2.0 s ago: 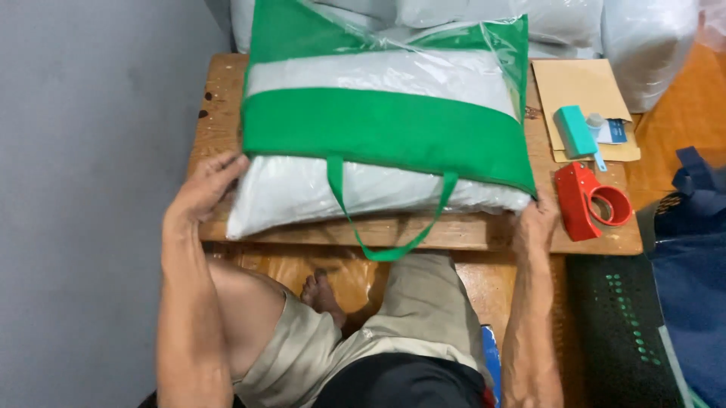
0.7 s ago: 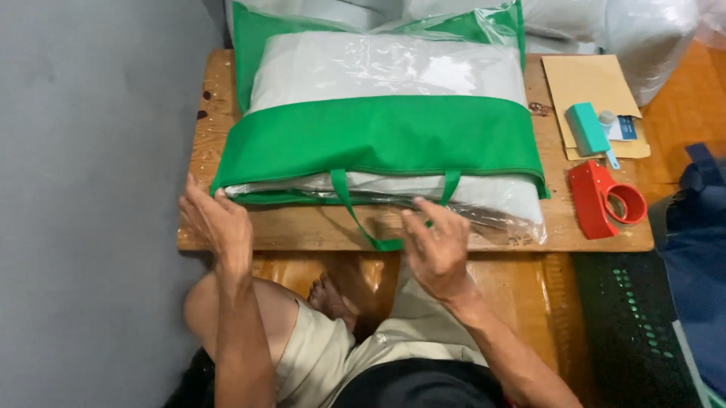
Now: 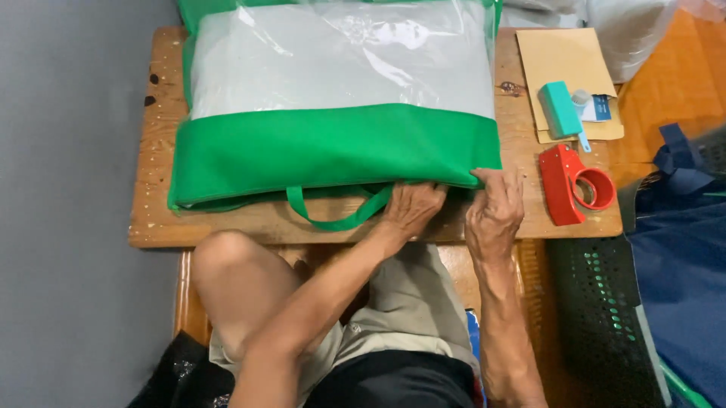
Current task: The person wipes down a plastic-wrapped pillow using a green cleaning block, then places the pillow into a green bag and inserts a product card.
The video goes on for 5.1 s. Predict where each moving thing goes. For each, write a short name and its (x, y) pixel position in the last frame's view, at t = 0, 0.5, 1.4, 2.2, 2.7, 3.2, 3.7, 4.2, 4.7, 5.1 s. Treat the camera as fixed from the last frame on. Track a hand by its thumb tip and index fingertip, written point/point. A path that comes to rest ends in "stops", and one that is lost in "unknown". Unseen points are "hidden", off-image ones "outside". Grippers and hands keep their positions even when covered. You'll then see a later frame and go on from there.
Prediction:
white plastic-wrapped pillow: (344, 88) (342, 89) (348, 72) (349, 72) (352, 78) (356, 82) (352, 87) (352, 79) (348, 77) (345, 77)
green bag with clear window: (340, 102) (341, 99) (344, 82) (349, 97) (354, 111) (355, 117) (354, 125) (353, 112) (350, 104) (346, 102)
left hand: (428, 197)/(430, 203) (347, 208)/(355, 200) (302, 190)/(320, 177) (348, 184)/(330, 156) (340, 206)/(328, 186) (343, 206)/(332, 187) (368, 205)/(356, 187) (397, 297)/(413, 275) (303, 64)/(268, 23) (304, 59)/(266, 18)
right hand: (488, 185)/(469, 173) (429, 195)/(453, 195) (349, 232)/(348, 224) (397, 311)/(417, 307) (402, 308)/(408, 280) (353, 195)/(337, 190) (361, 182)/(366, 153) (365, 86)/(389, 39) (414, 55)/(454, 17) (408, 46)/(447, 12)

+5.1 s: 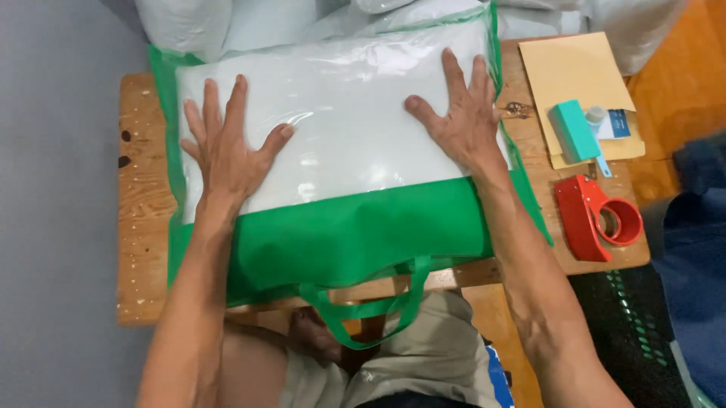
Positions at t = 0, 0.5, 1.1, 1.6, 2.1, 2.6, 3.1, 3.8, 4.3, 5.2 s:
white and blue product card: (614, 125) (614, 125) (614, 125) (614, 125) (614, 126) (615, 121) (620, 141) (661, 160) (662, 162) (335, 154)
teal-green cleaning block: (574, 131) (574, 131) (574, 131) (574, 131) (574, 131) (574, 131) (574, 131) (574, 131) (569, 117) (554, 74)
left hand: (289, 127)/(241, 80) (323, 203)/(281, 141) (312, 226)/(256, 164) (244, 207)/(174, 189) (245, 201)/(165, 193) (241, 197)/(186, 189) (242, 198)/(182, 192) (241, 200)/(162, 193) (404, 212)/(378, 175) (300, 208)/(268, 181)
right hand: (408, 99)/(449, 50) (374, 167)/(411, 95) (381, 201)/(419, 127) (543, 158)/(536, 137) (609, 130)/(632, 136) (638, 114)/(640, 137) (658, 147)/(657, 149) outside outside (538, 101)/(563, 83)

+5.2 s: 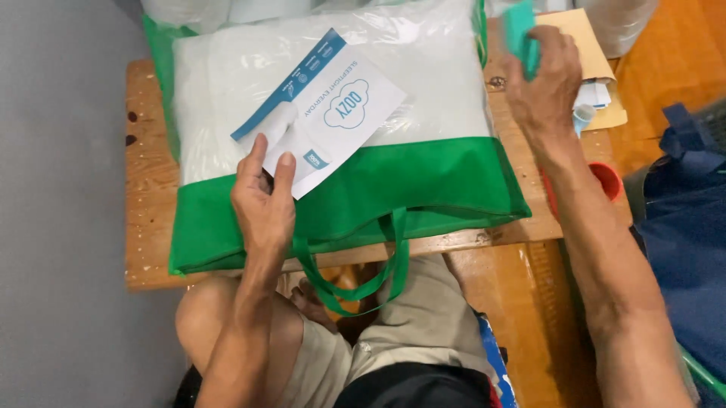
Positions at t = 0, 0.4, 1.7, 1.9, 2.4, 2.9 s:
white and blue product card: (320, 113) (298, 135) (303, 128) (312, 127) (323, 99) (330, 120)
teal-green cleaning block: (521, 34) (281, 77) (401, 72) (403, 77) (431, 47) (312, 87)
left hand: (287, 159)/(258, 138) (299, 172)/(270, 153) (295, 127)/(237, 104) (331, 75)/(283, 20) (284, 126)/(242, 114) (306, 163)/(304, 151)
right hand: (508, 61)/(528, 41) (296, 90)/(293, 84) (399, 92)/(407, 72) (399, 95)/(407, 74) (430, 61)/(441, 44) (323, 105)/(316, 88)

